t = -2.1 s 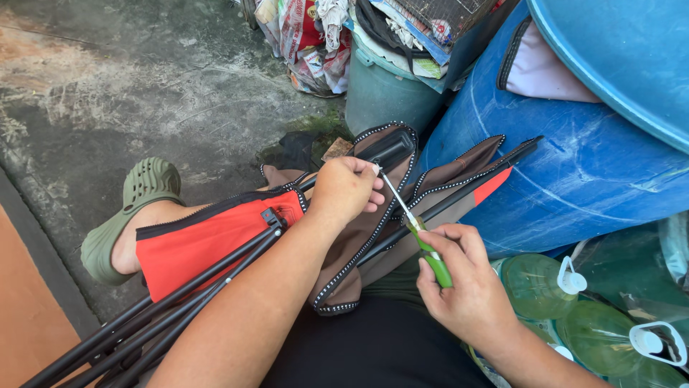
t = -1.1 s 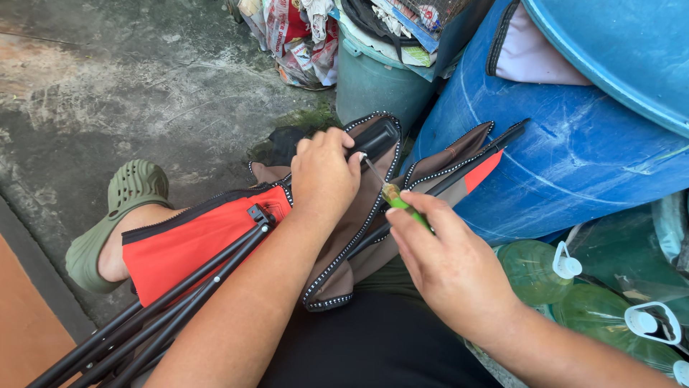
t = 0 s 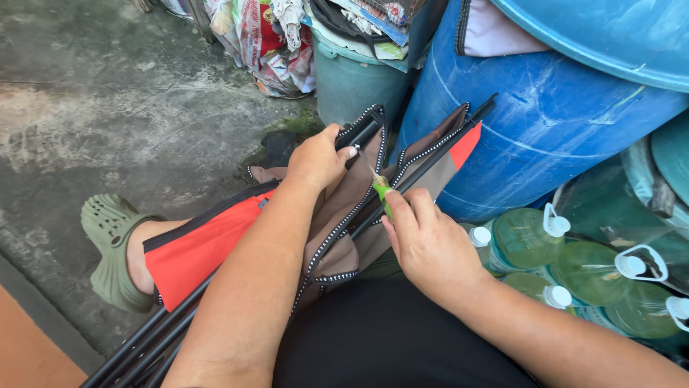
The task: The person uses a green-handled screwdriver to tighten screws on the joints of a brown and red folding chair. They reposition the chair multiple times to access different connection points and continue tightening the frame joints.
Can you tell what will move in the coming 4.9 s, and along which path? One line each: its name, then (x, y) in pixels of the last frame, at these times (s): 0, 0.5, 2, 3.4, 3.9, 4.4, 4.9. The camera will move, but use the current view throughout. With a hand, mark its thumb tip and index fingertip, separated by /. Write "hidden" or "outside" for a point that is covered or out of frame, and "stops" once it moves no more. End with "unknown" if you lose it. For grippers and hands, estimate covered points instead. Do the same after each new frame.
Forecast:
green-handled screwdriver: (382, 189) (387, 189) (382, 181) (390, 183) (386, 175) (388, 178) (391, 170)
left hand: (353, 152)/(340, 133) (355, 152)/(339, 133) (351, 150)/(351, 144) (353, 146)/(352, 112) (354, 144)/(353, 121) stops
right hand: (384, 223)/(391, 192) (388, 225)/(397, 195) (396, 223)/(377, 187) (393, 218)/(407, 186) (406, 223)/(383, 179) (387, 211)/(409, 181) (392, 204)/(421, 177)

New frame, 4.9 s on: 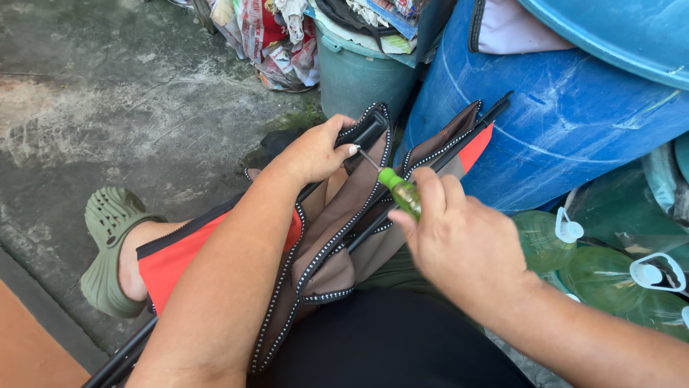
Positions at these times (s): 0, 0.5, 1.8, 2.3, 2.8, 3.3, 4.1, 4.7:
green-handled screwdriver: (393, 181) (389, 179) (387, 179) (393, 173) (388, 177) (375, 177) (370, 167) (368, 168)
brown and red folding chair: (315, 239) (317, 235) (318, 234) (317, 233) (320, 236) (322, 234) (328, 237) (328, 230)
right hand: (394, 218)/(425, 190) (386, 212)/(419, 192) (390, 211)/(424, 202) (387, 201)/(427, 186) (384, 204)/(424, 185) (374, 208)/(410, 202) (391, 197)/(400, 176) (393, 190)/(397, 178)

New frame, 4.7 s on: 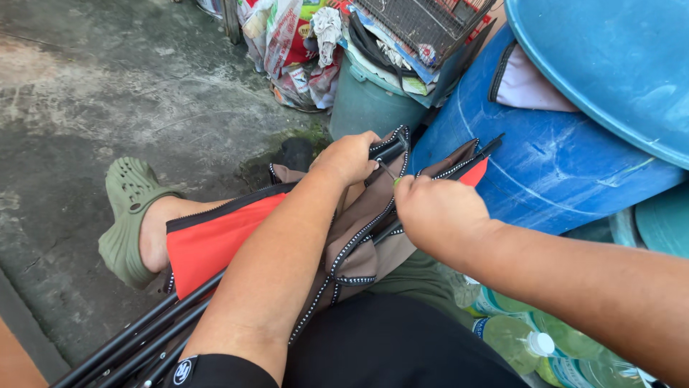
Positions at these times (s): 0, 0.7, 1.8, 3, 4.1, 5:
green-handled screwdriver: (396, 182) (399, 203) (382, 182) (392, 238) (361, 236) (373, 238)
brown and red folding chair: (336, 237) (336, 242) (323, 230) (309, 261) (304, 256) (306, 253)
small silver screw: (379, 160) (381, 160) (382, 162) (396, 163) (390, 162) (392, 158)
left hand: (374, 167)/(375, 143) (379, 166)/(381, 139) (368, 180)/(375, 159) (368, 186)/(378, 158) (370, 187)/(376, 162) (372, 186)/(382, 157)
right hand: (415, 206)/(421, 195) (394, 218)/(397, 198) (399, 262)/(390, 250) (378, 256)/(402, 239) (352, 253)/(370, 228) (376, 256)/(380, 243)

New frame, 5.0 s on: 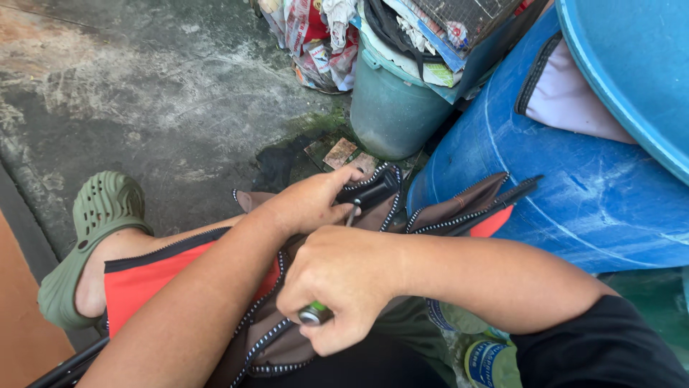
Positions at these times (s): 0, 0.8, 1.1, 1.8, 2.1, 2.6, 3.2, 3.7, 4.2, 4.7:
green-handled screwdriver: (317, 310) (318, 307) (310, 299) (310, 304) (312, 292) (313, 289) (302, 294) (320, 317) (310, 306) (313, 296)
right hand: (317, 335)/(324, 318) (318, 331)/(312, 314) (297, 320)/(320, 295) (299, 334)/(302, 309) (318, 321)/(332, 305) (288, 300)/(308, 284) (284, 301)/(304, 294) (316, 338)/(324, 317) (296, 301)/(313, 295) (308, 325)/(305, 299)

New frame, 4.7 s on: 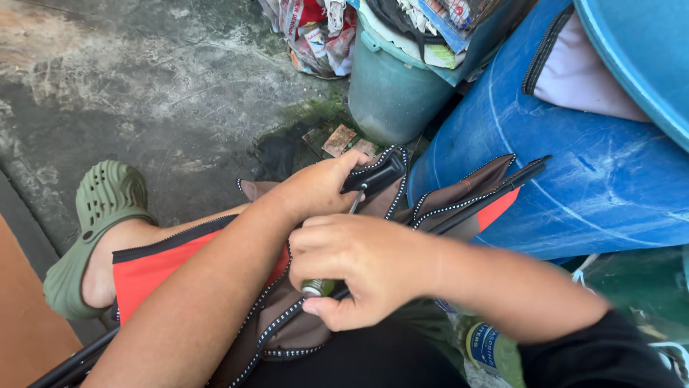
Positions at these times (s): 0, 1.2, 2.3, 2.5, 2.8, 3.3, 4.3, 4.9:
green-handled screwdriver: (317, 286) (299, 275) (298, 277) (316, 290) (312, 288) (305, 257) (310, 297) (303, 260)
right hand: (313, 315)/(309, 289) (314, 305)/(310, 290) (293, 284)/(309, 273) (285, 284)/(306, 281) (299, 304)/(312, 288) (273, 250)/(297, 252) (276, 300)/(300, 285) (274, 255)/(298, 254)

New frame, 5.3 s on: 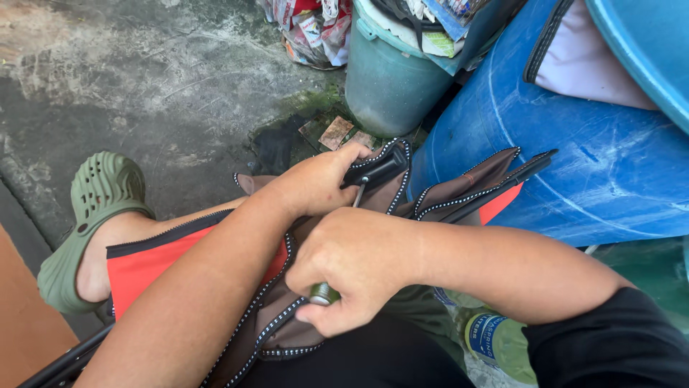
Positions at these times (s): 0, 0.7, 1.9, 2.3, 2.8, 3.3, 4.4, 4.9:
green-handled screwdriver: (323, 292) (322, 264) (330, 278) (328, 269) (318, 272) (316, 256) (304, 259) (337, 240)
brown and red folding chair: (280, 280) (282, 287) (279, 281) (281, 279) (275, 288) (277, 284) (276, 296) (290, 279)
left hand: (355, 191)/(369, 160) (354, 188)/(370, 163) (358, 194)/(371, 156) (360, 197)/(368, 162) (359, 194)/(369, 160) (354, 183)/(364, 161) (353, 176)/(369, 156) (357, 193)/(367, 163)
right hand: (316, 324)/(334, 297) (294, 263)/(314, 261) (319, 310)/(340, 289) (321, 297)/(339, 278) (297, 270)/(321, 264) (302, 273)/(327, 257) (288, 284)/(311, 271) (302, 236)/(319, 244)

